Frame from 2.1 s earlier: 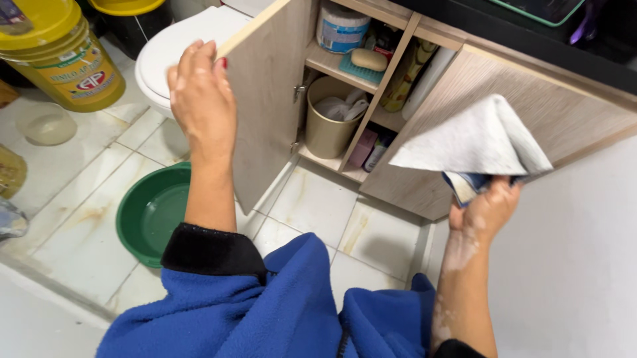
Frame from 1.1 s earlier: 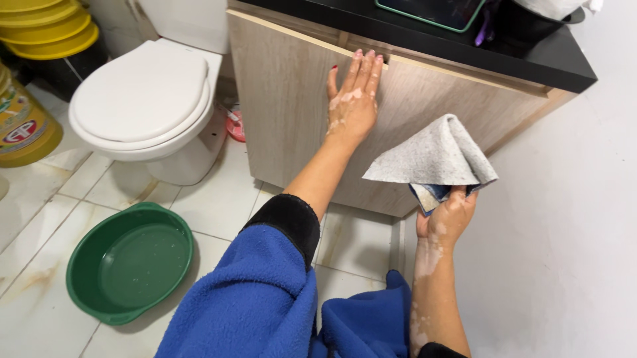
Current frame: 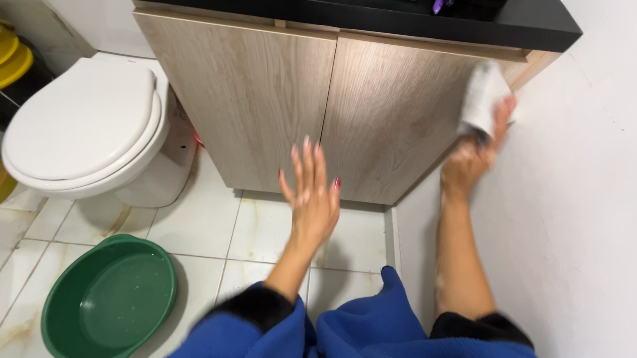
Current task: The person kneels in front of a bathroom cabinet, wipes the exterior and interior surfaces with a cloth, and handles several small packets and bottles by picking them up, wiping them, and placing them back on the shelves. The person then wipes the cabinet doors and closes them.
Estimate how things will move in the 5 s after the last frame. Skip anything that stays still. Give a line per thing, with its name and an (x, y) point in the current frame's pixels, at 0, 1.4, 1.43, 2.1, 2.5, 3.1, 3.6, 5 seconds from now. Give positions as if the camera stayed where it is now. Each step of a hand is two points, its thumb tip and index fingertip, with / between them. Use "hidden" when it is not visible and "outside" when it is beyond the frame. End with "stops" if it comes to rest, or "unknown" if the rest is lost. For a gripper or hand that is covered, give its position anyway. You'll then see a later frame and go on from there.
white and blue printed cloth: (484, 99) (435, 160) (434, 161) (335, 195) (359, 111) (304, 189) hidden (348, 157)
left hand: (335, 183)/(315, 147) (341, 234)/(335, 202) (341, 234)/(335, 202) (320, 236)/(312, 205) (314, 231)/(300, 198) (295, 242)/(282, 211) (300, 248)/(291, 220) (330, 238)/(320, 212)

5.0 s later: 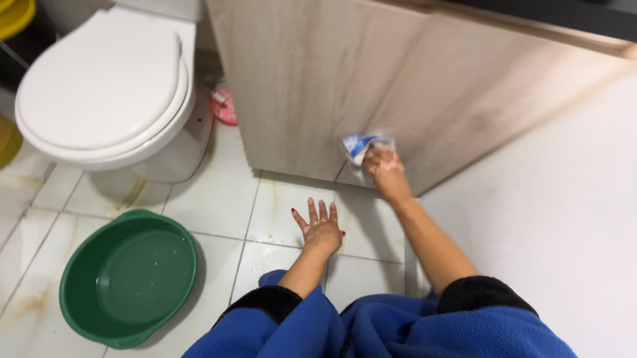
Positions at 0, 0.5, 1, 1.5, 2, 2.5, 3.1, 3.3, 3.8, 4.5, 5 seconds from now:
white and blue printed cloth: (366, 148) (427, 209) (439, 236) (433, 253) (424, 254) (422, 251) (420, 252) (419, 247) (424, 265) (406, 190) (364, 240)
left hand: (342, 233)/(331, 205) (339, 236)/(321, 199) (336, 254)/(316, 219) (336, 249)/(315, 215) (333, 244)/(312, 211) (331, 245)/(309, 211) (337, 244)/(317, 211) (337, 244)/(317, 210) (337, 250)/(319, 215) (383, 221)/(365, 175) (348, 269)/(342, 234)
right hand: (374, 167)/(366, 162) (450, 234)/(454, 217) (474, 244)/(467, 231) (465, 234)/(463, 226) (458, 231)/(459, 223) (454, 230)/(457, 223) (446, 233)/(452, 221) (445, 229)/(451, 219) (434, 250)/(445, 220) (416, 188)/(428, 141) (372, 241)/(364, 212)

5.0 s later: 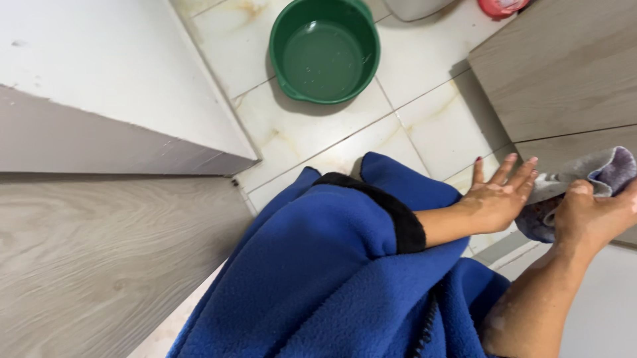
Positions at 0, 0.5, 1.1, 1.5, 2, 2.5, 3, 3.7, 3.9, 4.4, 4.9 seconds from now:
white and blue printed cloth: (572, 187) outside outside outside outside outside outside outside outside outside outside
light wood cabinet door: (552, 70) (552, 70) (552, 70) outside outside outside (560, 13) (526, 40) stops
light wood cabinet door: (587, 149) (587, 149) (587, 149) outside outside outside outside outside stops
left hand: (501, 201)/(533, 173) (585, 172)/outside outside outside outside outside outside outside outside outside outside
right hand: (581, 193)/(612, 166) outside outside outside outside outside outside outside outside outside outside

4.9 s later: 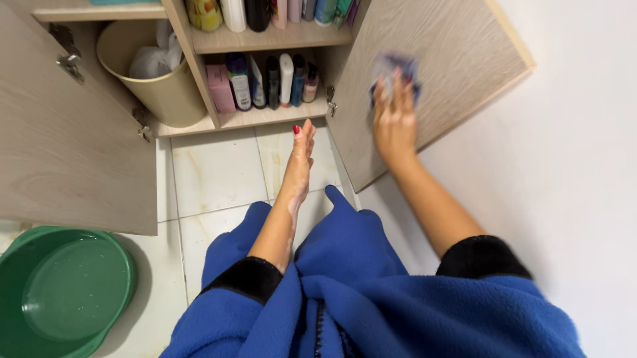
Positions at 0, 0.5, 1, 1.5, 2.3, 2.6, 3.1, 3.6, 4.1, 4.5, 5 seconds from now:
white and blue printed cloth: (395, 76) (401, 29) (332, 106) (333, 138) (462, 49) (394, 54) outside (57, 46) (148, 125) (171, 222) (219, 79)
light wood cabinet door: (75, 139) (75, 139) (75, 139) (75, 139) (75, 139) (75, 139) (17, 87) (16, 126) (5, 136) (11, 127) (72, 78)
left hand: (294, 132)/(308, 120) (293, 135)/(301, 126) (284, 136)/(293, 134) (280, 138)/(288, 137) (280, 148)/(285, 140) (180, 167)/(153, 135) outside outside outside outside (146, 53)/(111, 17)
right hand: (388, 114)/(383, 89) (380, 61)/(380, 34) (333, 125)/(333, 107) (333, 159)/(332, 146) (439, 100)/(433, 61) (380, 92)/(383, 59) outside (63, 65)/(66, 52) (147, 130)/(146, 135) (162, 211)/(158, 216) (226, 91)/(211, 79)

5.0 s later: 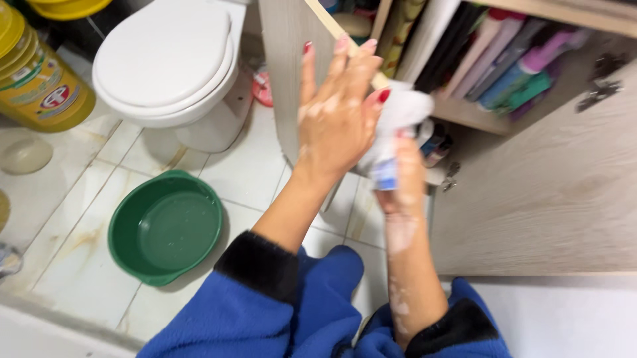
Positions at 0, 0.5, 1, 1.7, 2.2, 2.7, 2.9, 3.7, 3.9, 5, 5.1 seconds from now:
white and blue printed cloth: (398, 124) (485, 100) (427, 1) (332, 161) (362, 110) (357, 97) (355, 93) (342, 62) (371, 72) outside outside
light wood cabinet door: (299, 85) (338, 60) (310, 85) stops
light wood cabinet door: (538, 194) (538, 194) (538, 194) (538, 194) (538, 194) (538, 194) (538, 194) (538, 194) (538, 194) (609, 226) (587, 218)
left hand: (378, 93)/(370, 58) (434, 35)/outside (335, 122)/(326, 113) (264, 158)/(266, 161) (275, 153)/(278, 156) (280, 152)/(282, 152) (281, 153)/(284, 154) (288, 143)/(291, 141) (307, 138)/(308, 127) (543, 252)/(532, 182) (537, 251)/(527, 179)
right hand: (400, 137)/(390, 121) (491, 116)/(494, 93) (395, 41)/(403, 11) (341, 170)/(331, 165) (363, 130)/(351, 116) (346, 92)/(347, 82) (313, 90)/(317, 86) (346, 73)/(339, 56) (345, 35)/(340, 21) outside outside

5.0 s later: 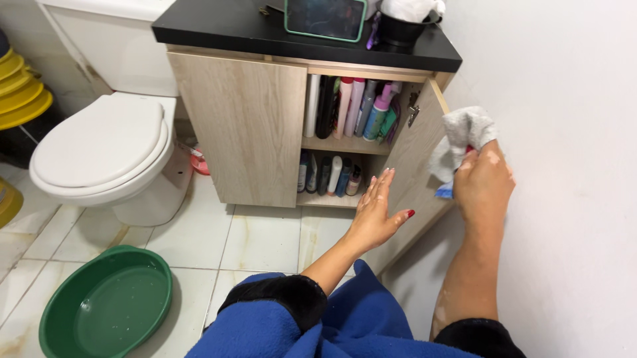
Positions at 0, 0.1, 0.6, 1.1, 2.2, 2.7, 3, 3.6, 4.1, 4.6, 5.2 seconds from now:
white and blue printed cloth: (460, 141) (428, 144) (370, 104) (424, 111) (309, 154) (348, 214) (381, 176) (388, 219) (383, 223) (378, 227) (296, 226)
light wood cabinet door: (420, 179) (406, 176) (357, 158) (359, 138) (340, 172) stops
left hand: (410, 215)/(388, 170) (406, 215)/(384, 168) (321, 141)/(312, 130) (308, 109)/(296, 99) (291, 178)/(287, 171) (297, 187)/(294, 178) (303, 194)/(301, 186) (306, 200)/(304, 189) (308, 204)/(306, 192) (302, 211)/(300, 199) (271, 209)/(269, 195)
right hand: (471, 154)/(473, 141) (442, 153)/(445, 144) (389, 119)/(391, 110) (417, 128)/(427, 113) (314, 169)/(303, 156) (355, 220)/(343, 213) (378, 173)/(381, 158) (384, 218)/(395, 217) (410, 182)/(427, 180) (382, 215)/(392, 217) (291, 221)/(295, 219)

